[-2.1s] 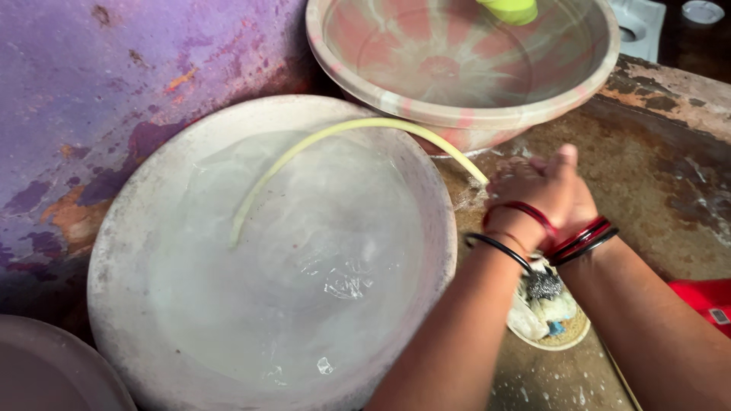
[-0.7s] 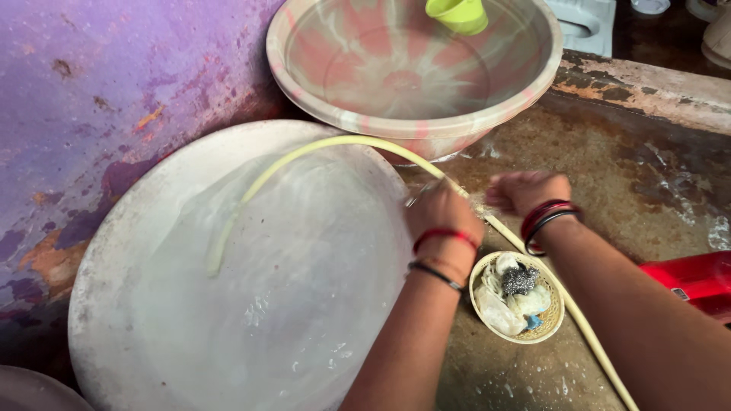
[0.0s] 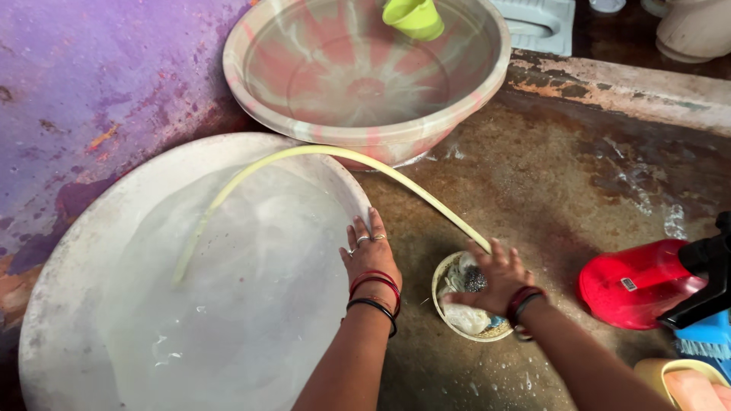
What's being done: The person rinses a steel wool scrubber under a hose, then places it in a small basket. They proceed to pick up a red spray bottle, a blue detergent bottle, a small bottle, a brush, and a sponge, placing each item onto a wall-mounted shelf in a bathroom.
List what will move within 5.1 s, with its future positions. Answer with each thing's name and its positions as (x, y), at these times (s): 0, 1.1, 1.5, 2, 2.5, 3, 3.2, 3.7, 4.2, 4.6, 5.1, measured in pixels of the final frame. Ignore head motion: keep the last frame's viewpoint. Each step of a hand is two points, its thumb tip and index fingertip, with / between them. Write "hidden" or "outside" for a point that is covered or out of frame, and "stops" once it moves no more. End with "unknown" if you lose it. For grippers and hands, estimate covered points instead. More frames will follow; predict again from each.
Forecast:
red spray bottle with black pump: (653, 283) (653, 283) (661, 300) (608, 268) (574, 239) (495, 228) (489, 232) (553, 223) (566, 222) (567, 226) (564, 221)
left hand: (383, 263)/(369, 208) (388, 268)/(373, 214) (585, 294)/(584, 251) (589, 299)/(582, 232) (525, 303)/(463, 212) (532, 283)/(451, 190) (527, 276)/(460, 194) (588, 314)/(518, 189) (505, 241)/(455, 220) (498, 253)/(492, 215) (501, 247)/(469, 211)
right hand: (448, 299)/(471, 244) (601, 257)/(598, 243) (657, 292)/(696, 299) (616, 232)/(617, 236) (624, 214)/(605, 204) (627, 197)/(573, 160) (566, 282)/(548, 191) (522, 285)/(591, 185) (534, 292)/(597, 196) (534, 292)/(589, 192) (536, 281)/(583, 194)

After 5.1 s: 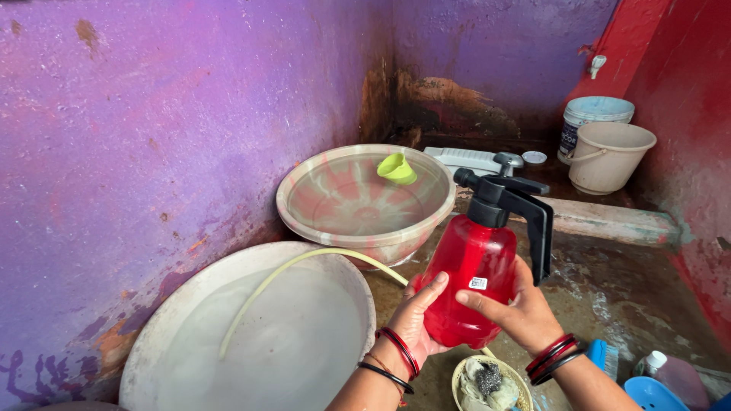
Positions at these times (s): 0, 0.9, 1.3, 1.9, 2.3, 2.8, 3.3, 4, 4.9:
red spray bottle with black pump: (475, 263) (473, 253) (490, 258) (495, 262) (501, 268) (486, 272) (463, 233) (491, 161) outside
left hand: (441, 275)/(431, 267) (436, 270)/(425, 261) (419, 262)/(445, 262) (411, 262)/(432, 270) (415, 266)/(434, 274) (457, 284)/(439, 275) (437, 246)/(428, 235) (459, 178)/(441, 178) outside
right hand: (467, 298)/(490, 252) (470, 300)/(491, 236) (477, 286)/(503, 248) (491, 274)/(504, 255) (490, 279)/(506, 261) (472, 282)/(491, 263) (448, 244)/(469, 224) (474, 166)/(499, 131) unknown

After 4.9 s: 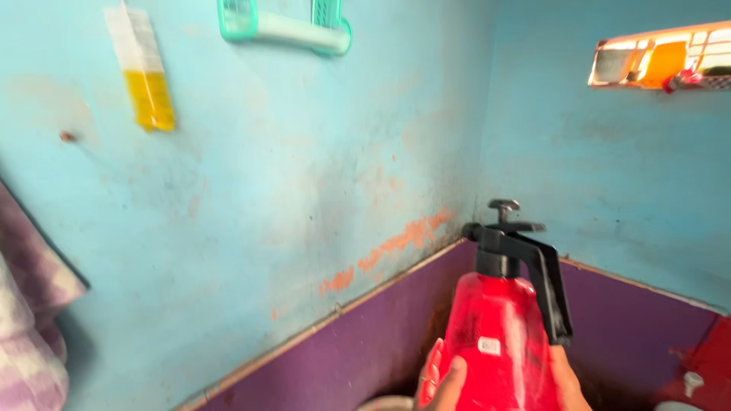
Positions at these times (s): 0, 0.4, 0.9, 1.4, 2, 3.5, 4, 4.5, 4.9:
red spray bottle with black pump: (498, 320) (451, 273) (455, 234) (484, 199) (468, 177) outside outside outside outside
left hand: (458, 358)/(442, 337) (406, 300)/(399, 290) (421, 257)/(408, 252) (472, 224)/(443, 220) (477, 205)/(432, 199) (391, 54)/(335, 4) outside outside outside
right hand: (498, 395)/(530, 312) (443, 366)/(480, 268) (450, 303)/(487, 225) (491, 262)/(517, 188) (478, 238)/(501, 168) (369, 64)/(398, 11) outside outside outside

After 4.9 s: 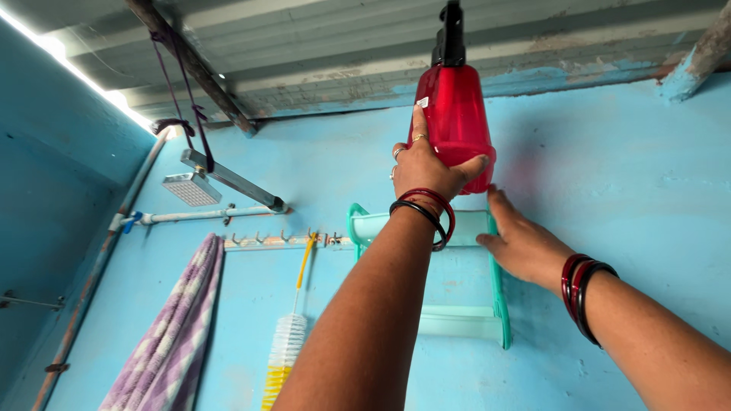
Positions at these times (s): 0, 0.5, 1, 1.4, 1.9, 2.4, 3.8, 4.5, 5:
red spray bottle with black pump: (452, 114) (443, 150) (441, 164) (446, 162) (447, 167) (453, 180) stops
left hand: (483, 166)/(407, 103) (473, 185)/(400, 145) (477, 206)/(418, 183) (474, 202)/(413, 171) (463, 196)/(414, 174) (452, 222)/(419, 190) (432, 345)/(431, 282) (317, 368)/(329, 284) outside/(43, 286)
right hand: (480, 235)/(491, 180) (490, 255)/(481, 207) (483, 269)/(480, 207) (489, 265)/(482, 206) (513, 264)/(484, 209) (502, 260)/(489, 211) (478, 346)/(471, 293) (392, 370)/(398, 301) outside/(170, 315)

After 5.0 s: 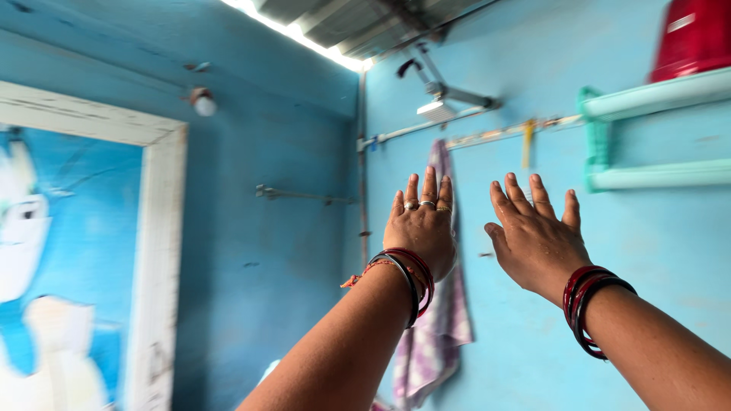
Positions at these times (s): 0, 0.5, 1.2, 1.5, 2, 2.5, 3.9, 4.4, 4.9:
left hand: (441, 229)/(442, 177) (303, 282)/(301, 230) outside/(122, 389) outside outside outside outside outside outside
right hand: (493, 229)/(495, 183) (342, 272)/(344, 227) outside/(196, 364) outside outside outside outside outside outside

